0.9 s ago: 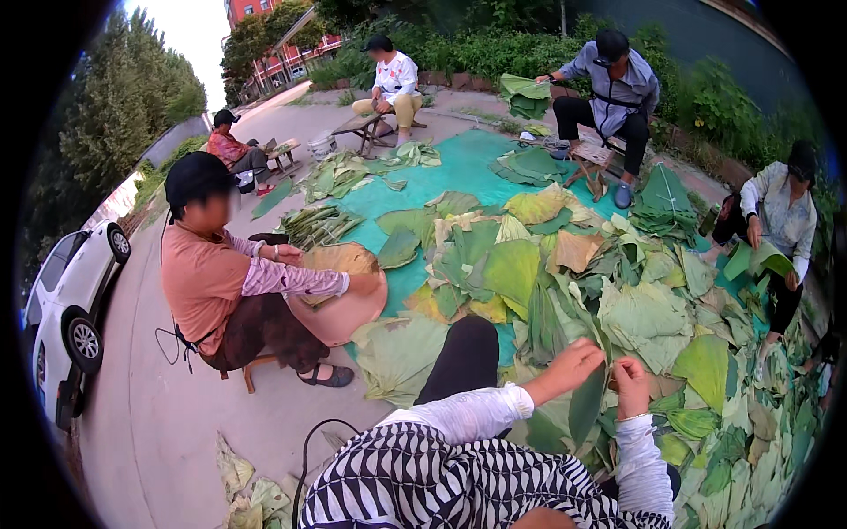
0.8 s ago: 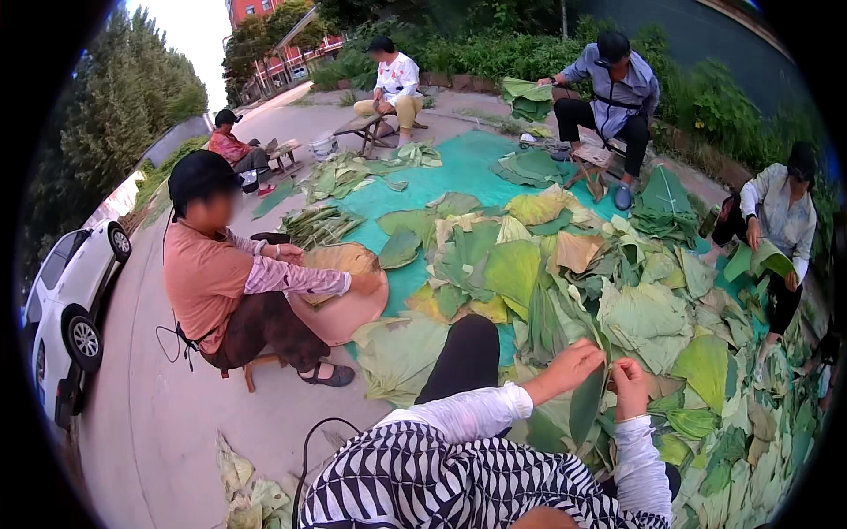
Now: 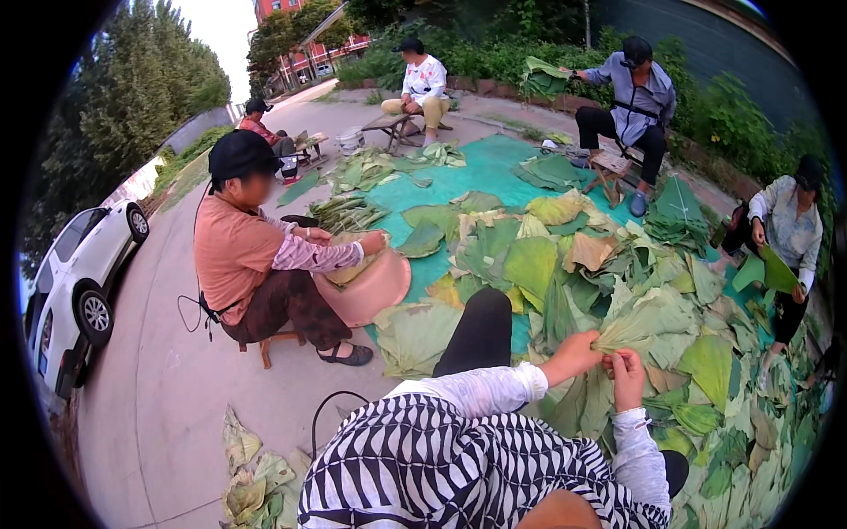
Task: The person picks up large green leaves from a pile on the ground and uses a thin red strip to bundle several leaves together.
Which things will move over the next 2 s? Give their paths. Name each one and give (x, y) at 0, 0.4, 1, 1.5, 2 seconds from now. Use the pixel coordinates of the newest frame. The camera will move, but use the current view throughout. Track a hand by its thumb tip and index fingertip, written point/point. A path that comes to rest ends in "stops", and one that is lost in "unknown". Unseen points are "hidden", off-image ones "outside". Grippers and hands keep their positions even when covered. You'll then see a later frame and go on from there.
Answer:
large folded green lotus leaf: (627, 336) (618, 335) (574, 378) (554, 414) (539, 424)
left hand: (599, 351)/(595, 343) (594, 351)/(591, 346) (558, 358)/(559, 354) (534, 385)/(534, 381) (500, 406)/(505, 396)

